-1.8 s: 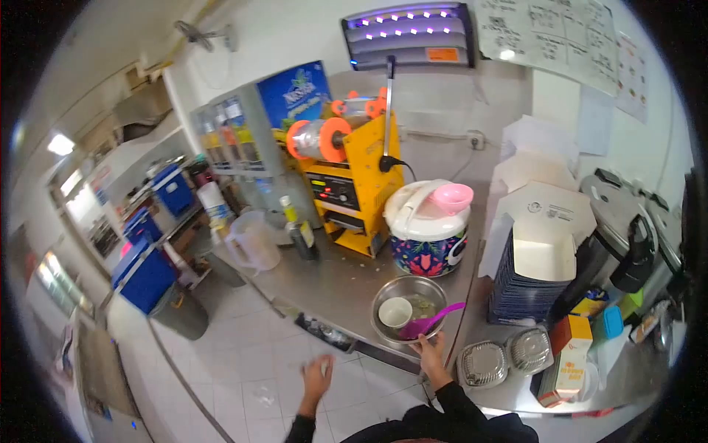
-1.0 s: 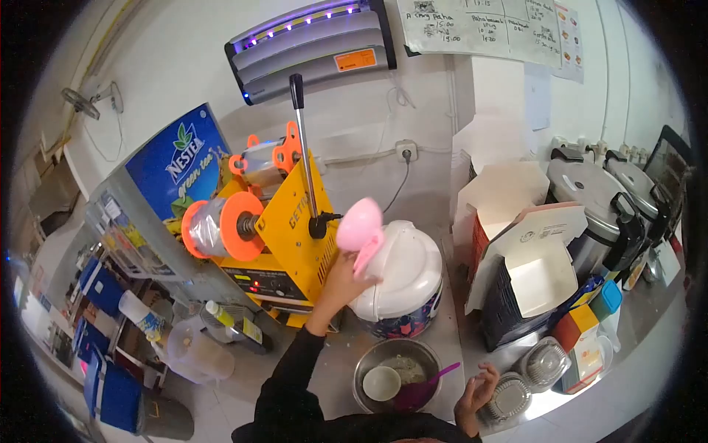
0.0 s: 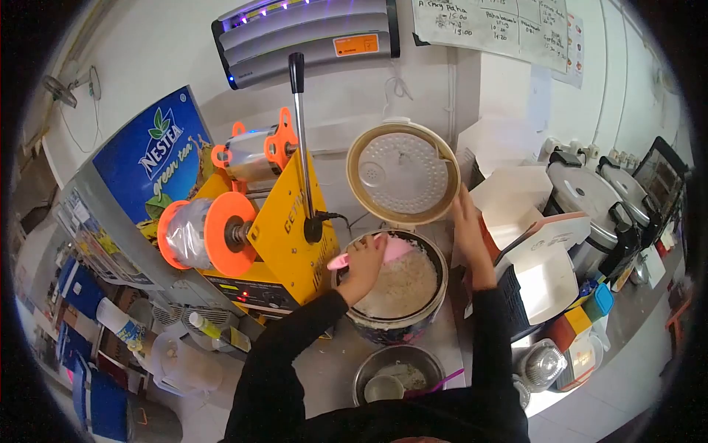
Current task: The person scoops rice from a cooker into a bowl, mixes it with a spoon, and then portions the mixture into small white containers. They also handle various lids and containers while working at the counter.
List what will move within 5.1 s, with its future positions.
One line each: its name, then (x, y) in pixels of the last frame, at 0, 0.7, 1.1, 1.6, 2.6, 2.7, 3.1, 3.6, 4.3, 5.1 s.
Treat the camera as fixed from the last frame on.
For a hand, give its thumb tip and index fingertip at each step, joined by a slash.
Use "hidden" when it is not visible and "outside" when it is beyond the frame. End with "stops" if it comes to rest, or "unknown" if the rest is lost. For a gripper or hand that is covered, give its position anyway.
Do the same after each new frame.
pink rice scoop: (387, 250) (400, 286) (399, 291) (400, 297) (396, 289) (397, 290) (401, 296) (403, 287) (380, 337) (340, 385)
purple rice paddle: (440, 383) (440, 383) (440, 383) (440, 383) (440, 383) (440, 383) (440, 383) (440, 383) (423, 396) (423, 404)
portion of white rice: hidden hidden hidden (399, 307) (394, 300) (394, 301) (400, 301) (403, 292) (390, 333) (406, 381)
left hand: (376, 247)/(379, 230) (388, 275)/(403, 263) (387, 294)/(395, 278) (382, 303)/(395, 288) (382, 302)/(395, 273) (380, 303)/(394, 273) (385, 307)/(392, 292) (393, 291)/(396, 271) (364, 350)/(376, 335) (357, 388)/(364, 387)
right hand: (452, 197)/(461, 179) (385, 332)/(444, 303) (382, 327)/(437, 307) (385, 328)/(438, 305) (390, 328)/(441, 299) unknown

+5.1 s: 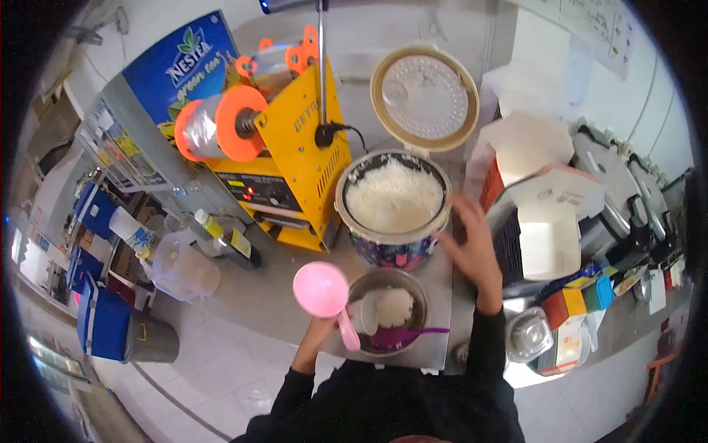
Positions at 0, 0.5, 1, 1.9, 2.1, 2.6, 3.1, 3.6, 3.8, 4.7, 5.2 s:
pink rice scoop: (323, 293) (291, 280) (457, 197) (446, 194) stops
steel mixing bowl: (385, 311) (385, 311) (385, 311) (436, 347) (508, 390) (603, 382) (621, 330) (632, 316) stops
small white cup: (364, 315) (364, 315) (364, 315) (409, 350) (486, 390) (595, 380) (616, 326) (629, 327) stops
purple rice paddle: (403, 336) (403, 336) (403, 336) (453, 379) (509, 420) (595, 402) (618, 346) (632, 321) stops
white rice cooker lid: (425, 99) (397, 120) (386, 190) (407, 213) stops
blue container lid: (602, 292) (602, 292) (602, 292) (602, 292) (602, 292) (602, 292) (602, 292) (608, 286) (608, 292) (628, 293) (617, 293)
translucent seasoning container: (591, 298) (591, 298) (591, 298) (591, 298) (591, 298) (591, 298) (591, 298) (597, 305) (598, 310) (623, 306) (614, 307)
white wrapping paper sheet: hidden hidden hidden (597, 309) (597, 309) (597, 309) (597, 309) (597, 309) (597, 309) (599, 327) (615, 320)
portion of white rice: (392, 307) (392, 307) (392, 307) (450, 343) (522, 387) (606, 383) (622, 329) (629, 313) stops
left hand: (339, 301)/(347, 303) (306, 292)/(308, 287) (444, 199)/(444, 182) (402, 318)/(410, 303) (493, 366)/(502, 349) (582, 393)/(586, 385) (635, 312)/(636, 298) (614, 294)/(609, 276) (613, 298)/(610, 278) (630, 305)/(633, 281) (617, 309)/(623, 282)
right hand: (439, 232)/(451, 195) (436, 124)/(436, 107) (431, 327)/(460, 329) (454, 386)/(466, 375) (514, 426)/(523, 416) (601, 403)/(603, 399) (626, 345)/(626, 342) (650, 323)/(653, 318) (643, 327)/(643, 322) (608, 343)/(611, 336) (611, 340)/(621, 318)

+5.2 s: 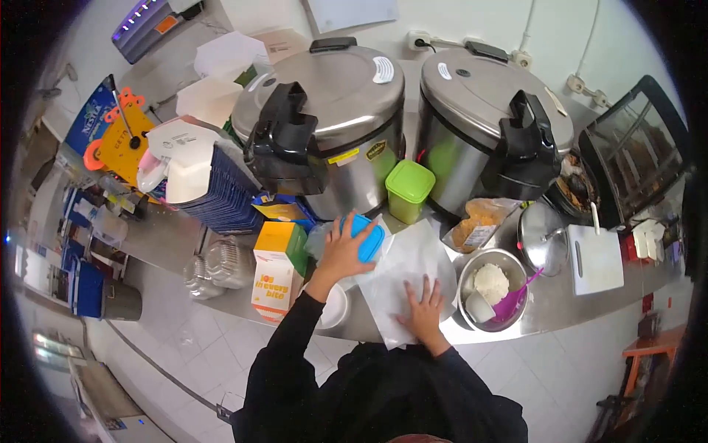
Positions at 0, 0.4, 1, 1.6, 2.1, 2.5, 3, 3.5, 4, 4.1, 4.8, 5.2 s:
blue container lid: (366, 238) (366, 237) (330, 254) stops
translucent seasoning container: (370, 260) (373, 263) (367, 248) (367, 248) (367, 248) (367, 248) (374, 250) (369, 244) (371, 251) stops
lime green tongs: (529, 197) (529, 197) (529, 197) (523, 183) (543, 187) (490, 290) (366, 251) (369, 246) (339, 253) (337, 254) (480, 281) (499, 289)
left hand: (368, 264)/(374, 221) (362, 256)/(369, 215) (321, 247)/(309, 236) (355, 331)/(345, 325) (377, 325)/(380, 320) (494, 314)/(471, 279) (370, 243)/(367, 238) (379, 240)/(379, 240) (311, 241)/(326, 243) (311, 243)/(326, 246) (473, 274)/(475, 272) (493, 297)/(497, 289)
right hand: (399, 314)/(407, 284) (365, 281)/(397, 234) (422, 266)/(446, 234) (524, 183)/(524, 183) (543, 184)/(539, 184) (486, 303)/(485, 287) (374, 274)/(400, 233) (369, 270)/(396, 229) (376, 278)/(397, 238) (377, 279)/(397, 241) (463, 346)/(460, 329) (464, 342)/(462, 326)

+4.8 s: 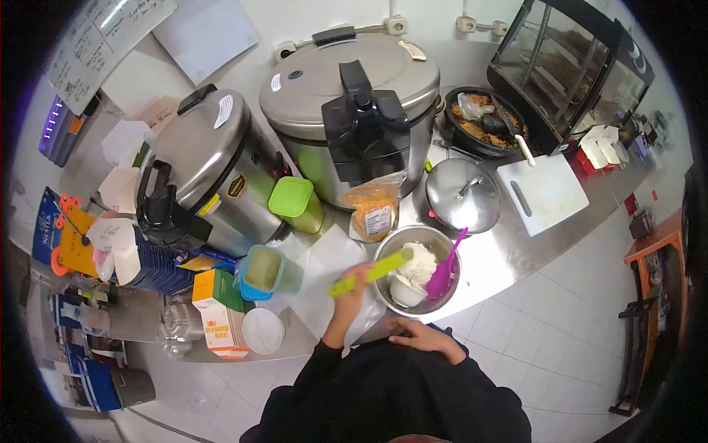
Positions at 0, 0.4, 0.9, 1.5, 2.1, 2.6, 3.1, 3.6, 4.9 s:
purple rice paddle: (444, 272) (444, 272) (444, 272) (444, 272) (444, 272) (444, 272) (444, 272) (444, 272) (412, 301)
blue container lid: (252, 288) (252, 288) (252, 288) (253, 285) (237, 271) (259, 266) stops
lime green tongs: (372, 272) (392, 276) (252, 299) (252, 292) (388, 254) (443, 147) (431, 152) stops
left hand: (363, 267)/(369, 264) (393, 285)/(395, 275) (242, 308)/(248, 298) (245, 296)/(235, 283) (238, 290)/(229, 278) (279, 280)/(263, 267) (287, 262)/(269, 244) (393, 285)/(373, 255) (409, 307)/(403, 295)
right hand: (391, 338)/(386, 321) (395, 333)/(390, 317) (359, 340)/(356, 324) (271, 299)/(261, 280) (441, 267)/(438, 263) (458, 147)/(456, 140) (457, 212)/(468, 195) (446, 254)/(467, 236) (458, 262)/(463, 244)

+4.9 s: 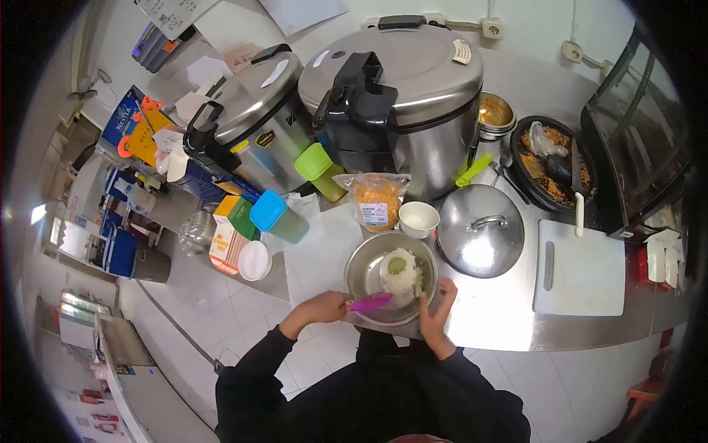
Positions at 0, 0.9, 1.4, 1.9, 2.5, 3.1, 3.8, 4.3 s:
purple rice paddle: (371, 302) (390, 286) (395, 282) (376, 280) (377, 252) (369, 267) (383, 264) (389, 283)
portion of white rice: (399, 274) (403, 274) (405, 288) (398, 281) (396, 274) (393, 280) (400, 268) (398, 270)
left hand: (352, 303)/(358, 291) (377, 298)/(373, 299) (380, 295)/(390, 278) (362, 288)/(375, 270) (366, 265)/(372, 246) (355, 274)/(359, 265) (376, 284)/(370, 285) (376, 291)/(372, 292)
right hand: (425, 292)/(439, 277) (430, 281)/(438, 269) stops

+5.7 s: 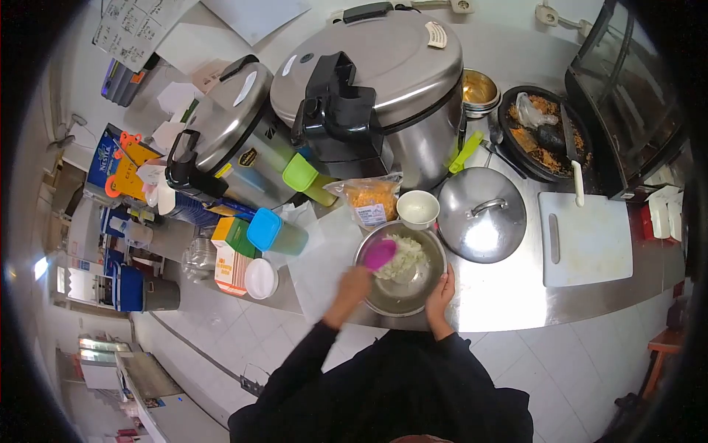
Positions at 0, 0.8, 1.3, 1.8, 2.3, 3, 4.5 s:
purple rice paddle: (377, 257) (378, 245) (373, 260) (386, 283) (389, 283) (406, 282) (403, 280)
portion of white rice: (402, 259) (405, 269) (397, 284) (400, 269) (402, 270) (396, 277) (400, 265)
left hand: (372, 272)/(369, 274) (370, 260)/(369, 258) (362, 263)/(363, 259) (373, 285)/(379, 300) (376, 291)/(374, 293) (391, 285)/(400, 271) (393, 292)/(392, 291)

